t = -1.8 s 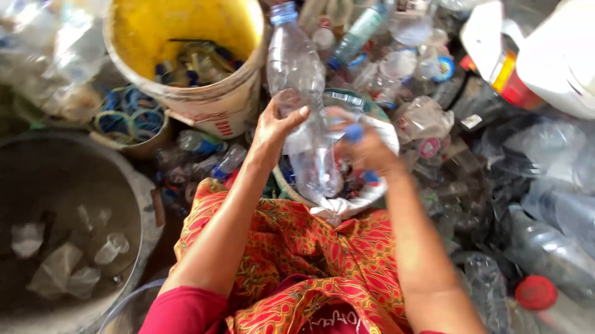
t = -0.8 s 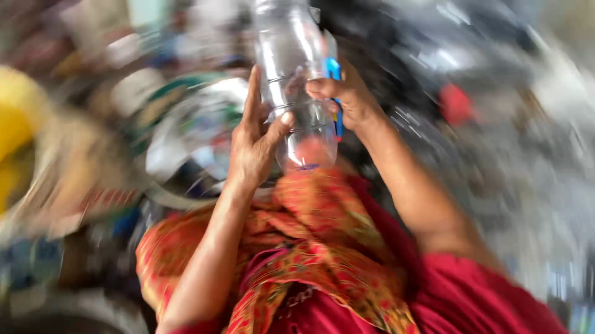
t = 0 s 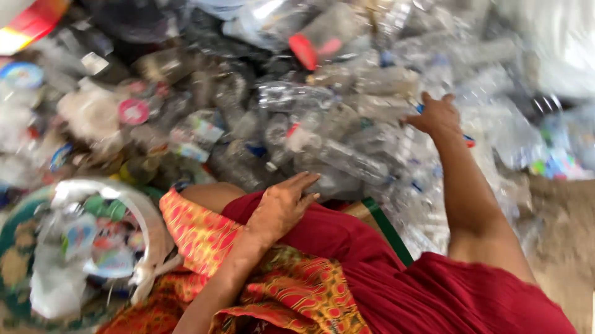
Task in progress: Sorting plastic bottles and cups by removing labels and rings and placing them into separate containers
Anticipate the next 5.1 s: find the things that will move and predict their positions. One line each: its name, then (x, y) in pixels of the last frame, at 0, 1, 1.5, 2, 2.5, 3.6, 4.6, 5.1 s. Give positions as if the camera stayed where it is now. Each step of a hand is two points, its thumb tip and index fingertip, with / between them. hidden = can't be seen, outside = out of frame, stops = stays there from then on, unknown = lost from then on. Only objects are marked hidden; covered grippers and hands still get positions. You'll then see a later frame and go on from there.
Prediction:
blue utility knife: (439, 121) (116, 205) (45, 231) outside (9, 243) outside hidden hidden
left hand: (318, 197)/(319, 177) outside outside (50, 276)/outside (99, 267)/(99, 264) outside outside outside
right hand: (401, 120)/(424, 94) (119, 219)/(109, 208) (53, 249)/(42, 246) outside (3, 285)/(27, 265) outside outside outside

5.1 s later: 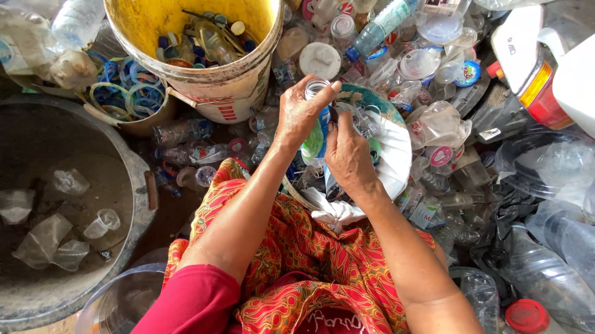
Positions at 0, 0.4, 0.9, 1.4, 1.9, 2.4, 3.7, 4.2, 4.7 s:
blue utility knife: hidden hidden hidden (350, 179) (362, 124) hidden (389, 121) (382, 136) (361, 178)
small white-necked drink bottle: (315, 125) (305, 124) (313, 122) (319, 130) (330, 139) (308, 94) (337, 121) (323, 129) (309, 111)
green and blue bottle label: (315, 132) (306, 126) (310, 125) (315, 128) (328, 139) (312, 98) (344, 118) (360, 116) (346, 153)
left hand: (341, 87)/(332, 93) (316, 81)/(310, 84) (325, 79)/(323, 81) (320, 75)/(322, 80) (346, 91)/(339, 85) (327, 81)/(312, 77) (344, 101)/(340, 94) (333, 77)/(324, 76) (313, 71)/(302, 73)
right hand: (330, 126)/(333, 120) (320, 159)/(323, 155) (330, 123)/(326, 102) (347, 121)/(336, 123) (342, 118)/(344, 117) (345, 129)/(342, 127) (375, 110)/(376, 112) (380, 110)/(384, 114) (326, 179)/(334, 181)

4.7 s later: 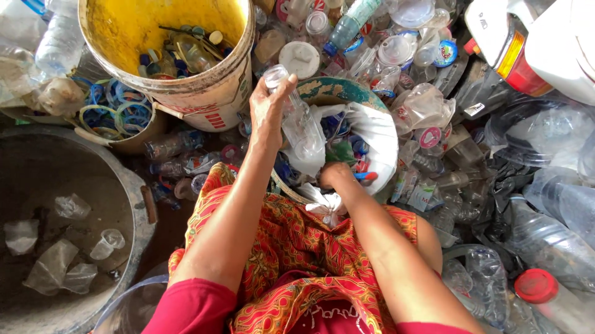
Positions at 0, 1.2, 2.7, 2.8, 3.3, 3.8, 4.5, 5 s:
blue utility knife: (355, 176) (389, 138) (525, 292) (526, 267) (346, 175) (319, 152) (387, 139) (393, 142)
small white-necked drink bottle: (296, 116) (318, 123) hidden hidden hidden hidden hidden hidden
green and blue bottle label: (339, 153) (336, 119) (350, 139) stops
small clear water bottle: hidden hidden hidden hidden (225, 153) (182, 138) (332, 142) (355, 163)
dark blue bottle label: hidden hidden hidden hidden (215, 163) (203, 148) (336, 142) (349, 167)
blue bottle cap: hidden hidden hidden hidden hidden (225, 159) (303, 150) (371, 143)
left hand: (296, 77)/(285, 80) (331, 102)/(317, 92) (351, 207)/(358, 189) (279, 175)/(282, 163) (230, 171)/(207, 153) (162, 140)/(160, 125) (313, 153)/(301, 105) (366, 183)/(351, 155)
right hand: (321, 181)/(330, 182) (354, 139)/(356, 143) (518, 288)/(525, 280) (518, 260)/(524, 246) (337, 178)/(331, 156) (299, 158)/(298, 145) (366, 135)/(375, 129) (364, 143)/(368, 138)

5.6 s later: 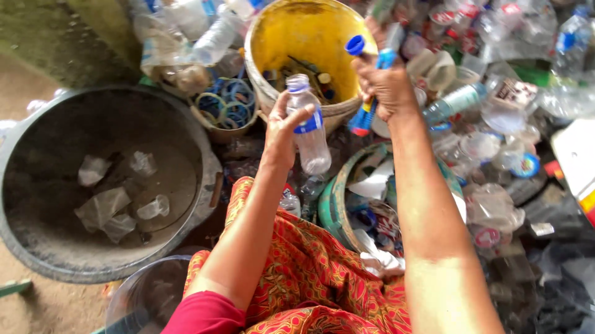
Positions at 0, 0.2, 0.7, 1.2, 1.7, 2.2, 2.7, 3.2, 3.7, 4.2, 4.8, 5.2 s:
blue utility knife: (377, 83) (360, 121) (354, 155) (349, 190) (343, 227) (194, 251) (278, 239) (371, 226) (447, 205) (438, 201) (470, 207) outside
small clear water bottle: (309, 125) (315, 122) (367, 162) (380, 171) (276, 179) (156, 267) (156, 270) (304, 184) (414, 200) (398, 169) (449, 187) outside
dark blue bottle label: (308, 121) (312, 117) (367, 162) (381, 171) (279, 182) (142, 288) (143, 286) (298, 182) (411, 193) hidden hidden hidden
left hand: (307, 111)/(302, 92) (313, 104)/(300, 88) (385, 132)/(375, 137) (404, 144)/(391, 148) (247, 169)/(256, 156) (150, 301)/(137, 272) (157, 287)/(132, 267) (278, 167)/(277, 152) (428, 171)/(419, 168) (403, 138)/(397, 142) (439, 211)/(428, 186) (440, 203)/(430, 189)
right hand: (354, 68)/(369, 23) (325, 124)/(331, 95) (398, 172)/(398, 173) (386, 200)/(386, 198) (331, 192)/(311, 183) (167, 278)/(151, 242) (157, 284)/(145, 251) (349, 195)/(348, 183) (425, 192)/(432, 193) (425, 203)/(426, 195) (448, 189)/(452, 181) outside

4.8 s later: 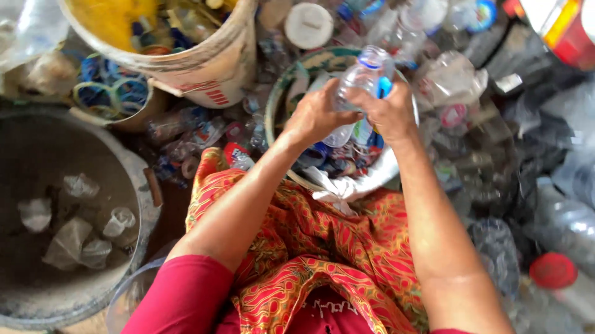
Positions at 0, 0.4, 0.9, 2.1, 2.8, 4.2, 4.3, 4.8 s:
blue utility knife: (381, 104) (558, 252) (445, 121) (382, 123) (352, 112) (359, 124) (375, 117) (381, 140)
small clear water bottle: (358, 88) (547, 282) hidden hidden hidden hidden hidden hidden
clear plastic cup with blue lid: hidden hidden hidden (340, 92) (325, 69) (337, 83) (346, 88) (348, 105)
left hand: (356, 119)/(342, 95) (358, 108)/(349, 96) (394, 125)/(399, 111) (351, 97)/(334, 49) (324, 77)/(297, 44) (348, 73)/(346, 55) (361, 102)/(353, 50) (342, 130)/(345, 115)
right hand: (351, 93)/(357, 80) (530, 259)/(551, 270) (428, 123)/(438, 130) (350, 111)/(354, 82) (356, 65)/(356, 66) (341, 87)/(341, 83) (365, 88)/(362, 78) (363, 96)/(371, 87)

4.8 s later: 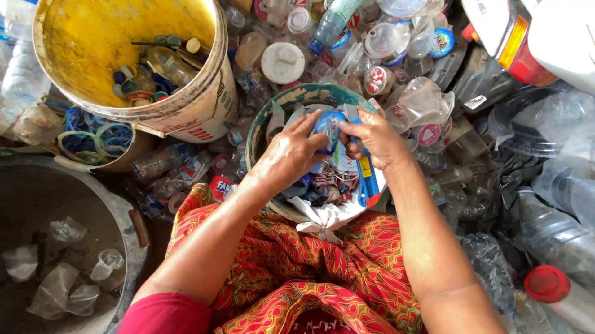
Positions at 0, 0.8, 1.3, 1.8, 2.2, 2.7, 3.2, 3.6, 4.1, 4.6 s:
blue utility knife: (363, 162) (370, 171) (359, 168) (347, 165) (340, 141) hidden hidden hidden hidden (359, 162)
clear plastic cup with blue lid: (328, 132) (315, 122) (318, 125) (317, 118) (306, 125) (309, 117) (306, 109) (306, 119) (310, 123) (311, 127)
left hand: (324, 156)/(326, 142) (319, 144)/(316, 136) (324, 154)/(326, 142) (318, 145)/(319, 131) (315, 148)/(313, 140) (307, 139)/(310, 126) (310, 132)/(307, 119) (303, 139)/(306, 115) (308, 143)/(308, 135) (311, 146)/(310, 138)
right hand: (342, 123)/(350, 112) (335, 144)/(327, 140) (324, 135)/(333, 128) (325, 133)/(332, 136) (318, 135)/(323, 136) (324, 145)/(321, 144) (331, 159)/(323, 153) (318, 148)/(314, 147) (331, 151)/(319, 145) (326, 133)/(328, 128)

